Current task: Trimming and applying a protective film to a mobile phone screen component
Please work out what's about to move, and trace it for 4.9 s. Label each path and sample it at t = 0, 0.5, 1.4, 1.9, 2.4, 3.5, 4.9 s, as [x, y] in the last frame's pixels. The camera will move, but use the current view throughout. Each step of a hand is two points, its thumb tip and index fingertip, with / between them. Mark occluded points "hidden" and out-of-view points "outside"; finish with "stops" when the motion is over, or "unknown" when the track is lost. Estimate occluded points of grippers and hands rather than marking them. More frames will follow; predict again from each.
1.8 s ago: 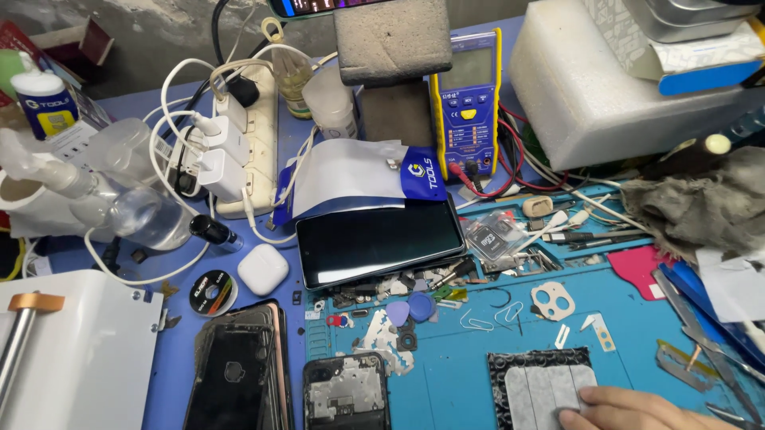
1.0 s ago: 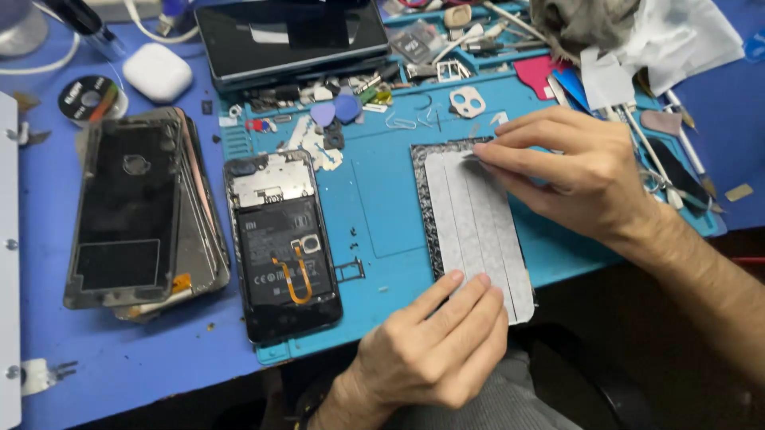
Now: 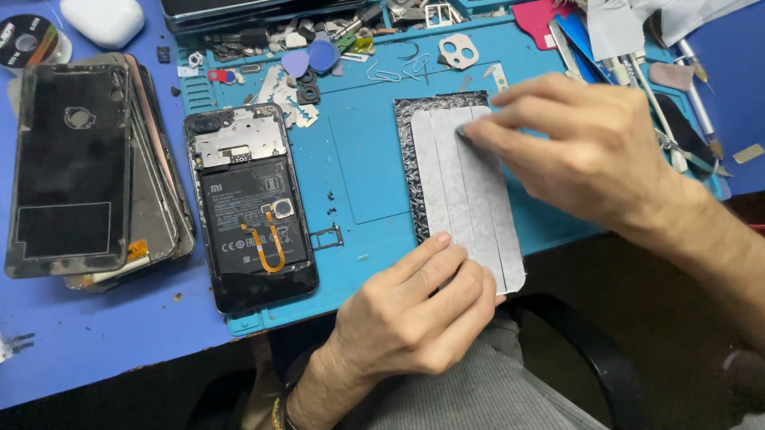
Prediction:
small razor blade: [461, 131] hidden hidden [487, 176] [492, 126] hidden [447, 140]
left hand: [489, 278]/[482, 283] [498, 288]/[473, 303] [479, 289]/[465, 308] [488, 284]/[473, 300] [500, 286]/[483, 298] [502, 285]/[478, 301] [487, 294]/[475, 307]
right hand: [472, 126]/[476, 131] [512, 133]/[498, 136] [544, 276]/[513, 255] [518, 177]/[499, 169] [528, 108]/[503, 120] [536, 111]/[506, 132] [461, 132]/[461, 133]

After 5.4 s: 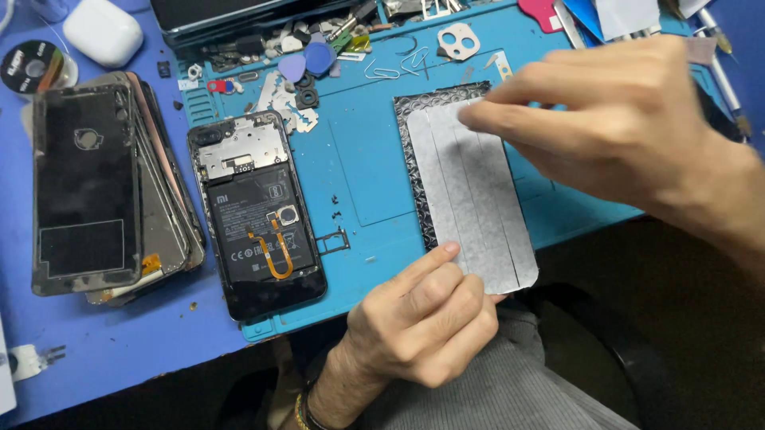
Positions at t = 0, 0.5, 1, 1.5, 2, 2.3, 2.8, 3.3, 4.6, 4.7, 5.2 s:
phone screen with white film: [472, 198] [467, 195] [462, 189] [476, 218] [509, 279] [523, 272] [558, 276] [590, 269] [755, 51] outside [725, 56]
black bubble wrap pouch: [416, 185] [416, 185] [416, 185] [416, 185] [416, 185] [416, 185] [416, 185] [416, 185] [540, 218] [530, 193] [503, 202]
left hand: [492, 294]/[477, 309] [492, 300]/[465, 330] [462, 317]/[462, 309] [442, 332]/[452, 336] [456, 297]/[457, 285] [481, 289]/[464, 258] [506, 277]/[494, 267] [551, 276]/[562, 267] [483, 272]/[513, 152] [506, 268]/[481, 145] [480, 271]/[455, 188]
right hand: [474, 105]/[476, 120] [570, 290]/[505, 249] [472, 232]/[455, 218] [454, 147]/[443, 156] [512, 261]/[476, 236] [599, 181]/[582, 153] [637, 176]/[666, 110] [583, 331]/[535, 204] outside/[707, 72] outside/[717, 36] [745, 141]/[742, 29]

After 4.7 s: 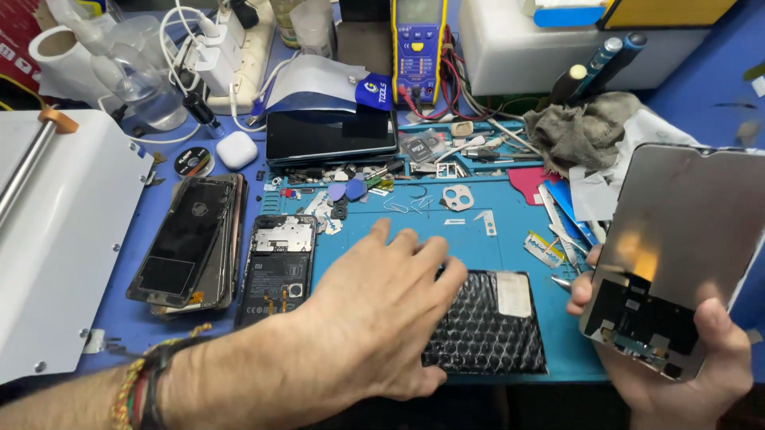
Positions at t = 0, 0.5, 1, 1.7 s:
phone screen with white film: [669, 257] [625, 256] [440, 300] [435, 318]
black bubble wrap pouch: [478, 322] [443, 322] [373, 304] [373, 304]
left hand: [444, 382]/[443, 274] [412, 373]/[401, 299] [406, 361]/[404, 344] [412, 363]/[391, 302]
right hand: [711, 300]/[632, 239] [636, 327]/[642, 240] [465, 366]/[460, 259] [474, 393]/[453, 284]

